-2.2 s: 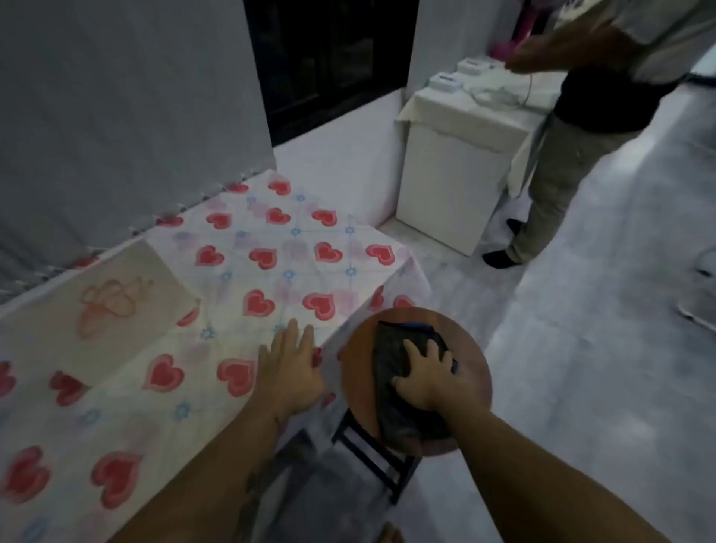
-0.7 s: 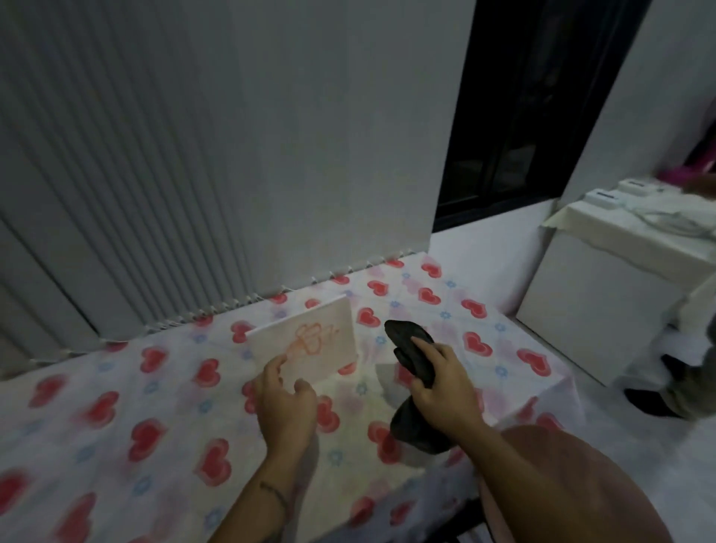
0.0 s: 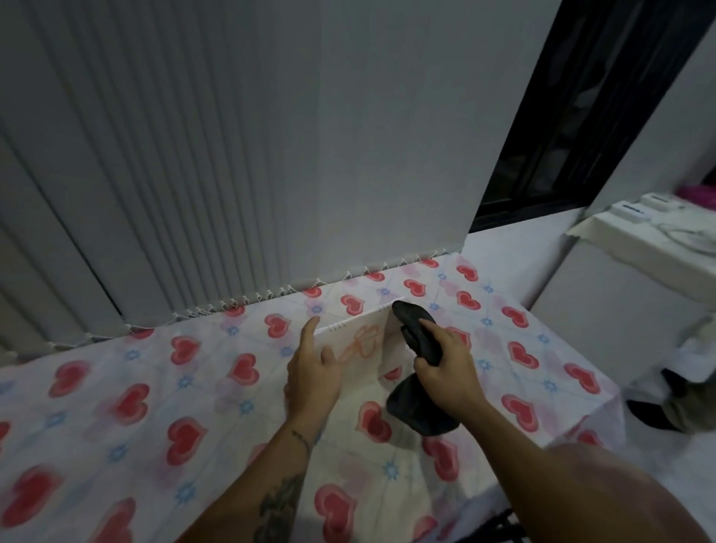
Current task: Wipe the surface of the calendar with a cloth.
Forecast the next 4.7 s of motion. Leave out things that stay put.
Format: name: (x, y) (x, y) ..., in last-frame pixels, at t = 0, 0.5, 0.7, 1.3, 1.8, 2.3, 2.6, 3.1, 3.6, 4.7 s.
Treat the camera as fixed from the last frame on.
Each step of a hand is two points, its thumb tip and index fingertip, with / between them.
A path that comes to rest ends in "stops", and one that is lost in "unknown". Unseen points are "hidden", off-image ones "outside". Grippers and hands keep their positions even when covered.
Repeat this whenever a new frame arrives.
cream spiral desk calendar: (360, 349) (375, 355) (386, 351) (393, 310) (405, 290) (401, 265) (417, 283) (399, 295) (406, 275) (443, 264)
dark gray and blue cloth: (421, 372) (407, 336) (401, 337) (422, 325) (442, 287) (451, 288) (439, 289) (446, 308) (461, 303) (453, 292)
left hand: (325, 344)/(317, 316) (333, 308)/(345, 285) (337, 300)/(356, 283) (354, 268)/(361, 235) (350, 247)/(356, 213) (342, 236)/(343, 199) (355, 241)/(360, 204) (345, 256)/(350, 223) (338, 241)/(341, 207) (379, 237)/(380, 199)
right hand: (416, 360)/(422, 320) (406, 331)/(415, 290) (386, 336)/(390, 295) (398, 323)/(408, 280) (420, 266)/(440, 212) (425, 272)/(446, 214) (403, 267)/(418, 203) (421, 283)/(433, 238) (437, 275)/(456, 227) (426, 264)/(432, 212)

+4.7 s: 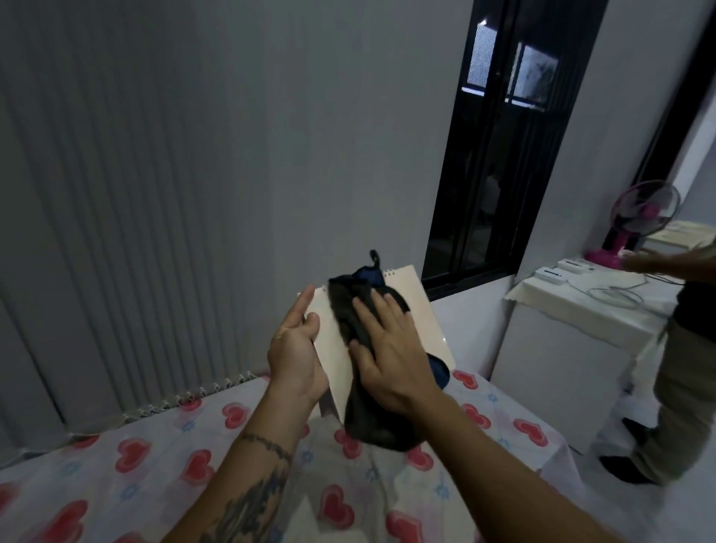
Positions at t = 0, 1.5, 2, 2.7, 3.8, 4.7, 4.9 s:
cream spiral desk calendar: (377, 336) (369, 324) (370, 336) (367, 336) (345, 316) (367, 309) (350, 312)
dark gray and blue cloth: (380, 358) (363, 373) (376, 369) (377, 339) (417, 379) (373, 388) (394, 378)
left hand: (317, 318)/(316, 288) (304, 304)/(304, 275) (300, 314)/(304, 288) (302, 304)/(309, 274) (279, 299)/(276, 270) (291, 295)/(288, 266) (281, 295)/(274, 266)
right hand: (355, 338)/(358, 295) (354, 375)/(337, 347) (345, 350)/(337, 320) (344, 331)/(342, 285) (406, 361)/(383, 322) (364, 394)/(333, 352) (401, 363)/(381, 322)

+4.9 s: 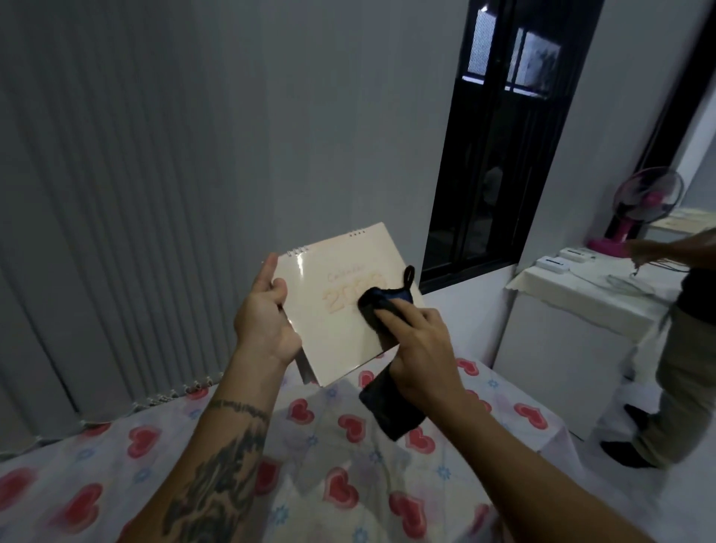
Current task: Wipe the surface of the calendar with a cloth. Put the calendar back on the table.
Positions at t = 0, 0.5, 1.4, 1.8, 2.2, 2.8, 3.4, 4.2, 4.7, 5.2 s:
cream spiral desk calendar: (350, 298) (352, 297) (368, 304) (368, 317) (359, 311) (360, 307) (348, 350) (326, 433) (319, 434) (319, 434)
dark gray and blue cloth: (394, 360) (391, 358) (376, 337) (376, 323) (388, 341) (409, 360) (396, 390) (384, 457) (385, 469) (506, 494)
left hand: (283, 282)/(276, 254) (285, 278)/(277, 250) (309, 290)/(308, 262) (313, 290)/(314, 261) (302, 289)/(304, 261) (304, 283)/(306, 257) (295, 326)/(299, 301) (282, 426)/(289, 413) (251, 440)/(265, 427) (456, 463)/(475, 457)
right hand: (401, 346)/(381, 307) (385, 347)/(363, 309) (371, 314)/(355, 279) (372, 296)/(355, 258) (385, 320)/(373, 290) (407, 337)/(389, 304) (396, 368)/(380, 338) (391, 424)/(370, 400) (396, 436)/(375, 409) (509, 469)/(490, 431)

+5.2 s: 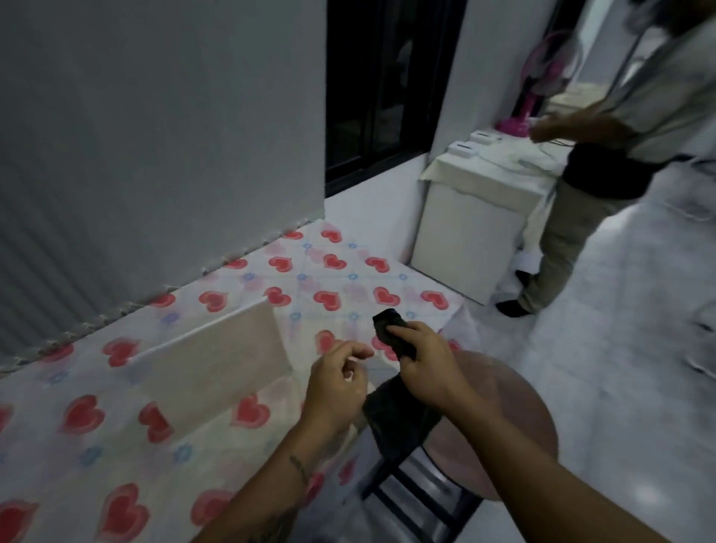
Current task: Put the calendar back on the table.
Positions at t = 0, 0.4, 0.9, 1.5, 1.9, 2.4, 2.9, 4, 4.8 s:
cream spiral desk calendar: (215, 367) (215, 367) (215, 367) (215, 367) (215, 367) (215, 367) (231, 360) (200, 319) (171, 294)
dark gray and blue cloth: (398, 387) (519, 415) (494, 409) (494, 407) (503, 405) (499, 416) hidden hidden hidden
left hand: (356, 365)/(373, 357) (471, 424)/(485, 400) (456, 433)/(450, 410) (476, 448)/(471, 408) (456, 411)/(456, 393) (295, 381)/(295, 350) (184, 383)/(140, 354) (138, 323)/(112, 297) (120, 299)/(97, 269)
right hand: (406, 359)/(390, 328) (499, 385)/(484, 370) (511, 430)/(496, 398) (506, 422)/(497, 394) (496, 406)/(483, 376) (373, 341)/(360, 313) (251, 324)/(262, 287) (228, 277)/(222, 247) (201, 257)/(194, 226)

